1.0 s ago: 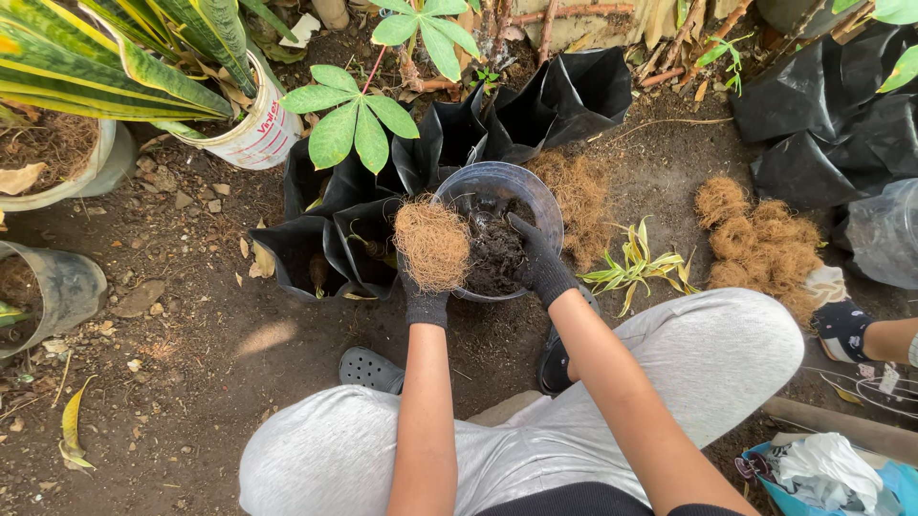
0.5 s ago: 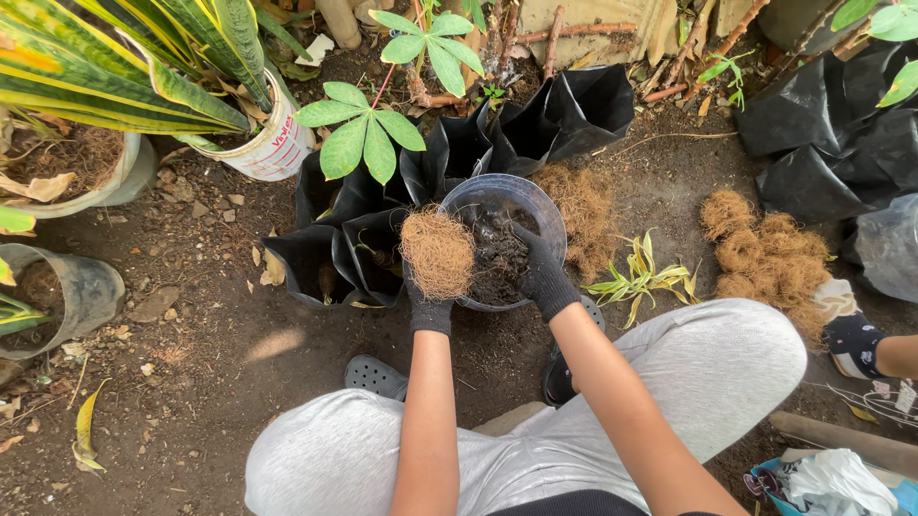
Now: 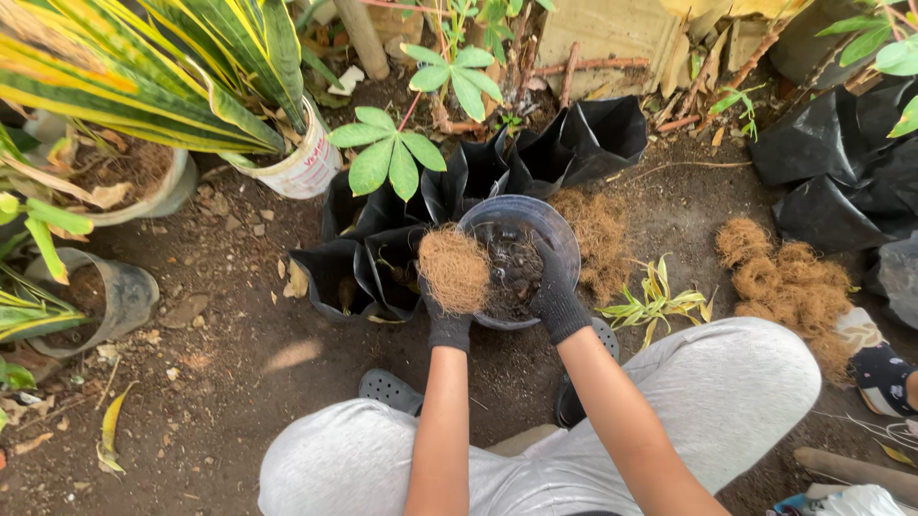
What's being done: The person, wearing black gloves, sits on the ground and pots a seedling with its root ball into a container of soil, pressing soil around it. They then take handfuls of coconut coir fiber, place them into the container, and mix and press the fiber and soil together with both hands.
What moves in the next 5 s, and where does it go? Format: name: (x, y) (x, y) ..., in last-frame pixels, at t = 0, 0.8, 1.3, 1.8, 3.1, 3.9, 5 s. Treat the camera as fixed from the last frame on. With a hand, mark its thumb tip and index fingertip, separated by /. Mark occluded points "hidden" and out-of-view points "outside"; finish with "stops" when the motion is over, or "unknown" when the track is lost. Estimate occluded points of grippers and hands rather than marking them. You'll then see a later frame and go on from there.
clump of brown coconut coir: (455, 269) (468, 274) (467, 272) (469, 273) (484, 266) stops
handful of dark soil: (516, 271) (533, 263) (528, 269) (530, 260) (506, 256) (513, 248) (511, 256)
left hand: (430, 243)/(446, 218) (439, 251)/(458, 226) (441, 247)/(460, 225) (443, 248)/(459, 225) (469, 243)/(484, 217) unknown
right hand: (533, 218)/(510, 221) (550, 216)/(527, 218) (526, 236)/(512, 236) (552, 205)/(524, 213) (517, 209)/(506, 200) (526, 222)/(540, 186) (524, 221)/(525, 197)

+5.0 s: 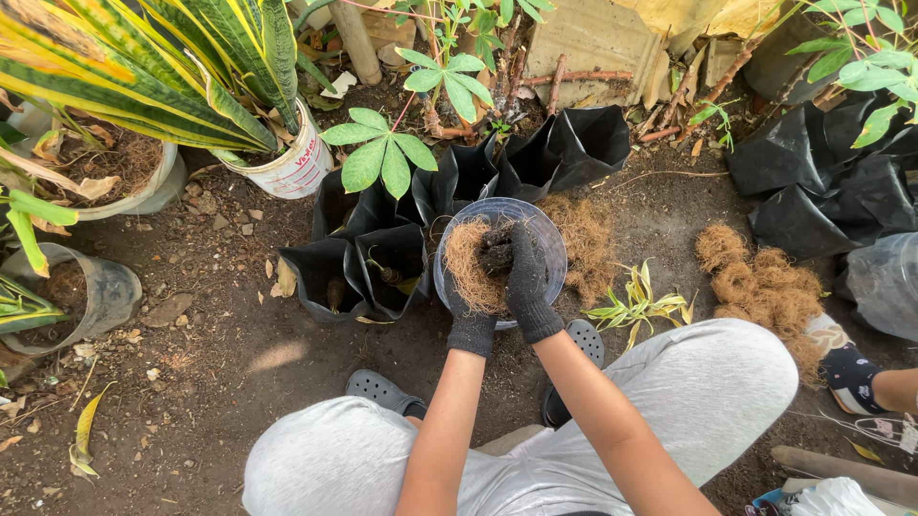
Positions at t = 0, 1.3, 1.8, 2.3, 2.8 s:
right hand: (511, 218)/(511, 196) (482, 247)/(486, 231) (484, 247)/(487, 229) (513, 239)/(515, 224) (485, 273)/(485, 250)

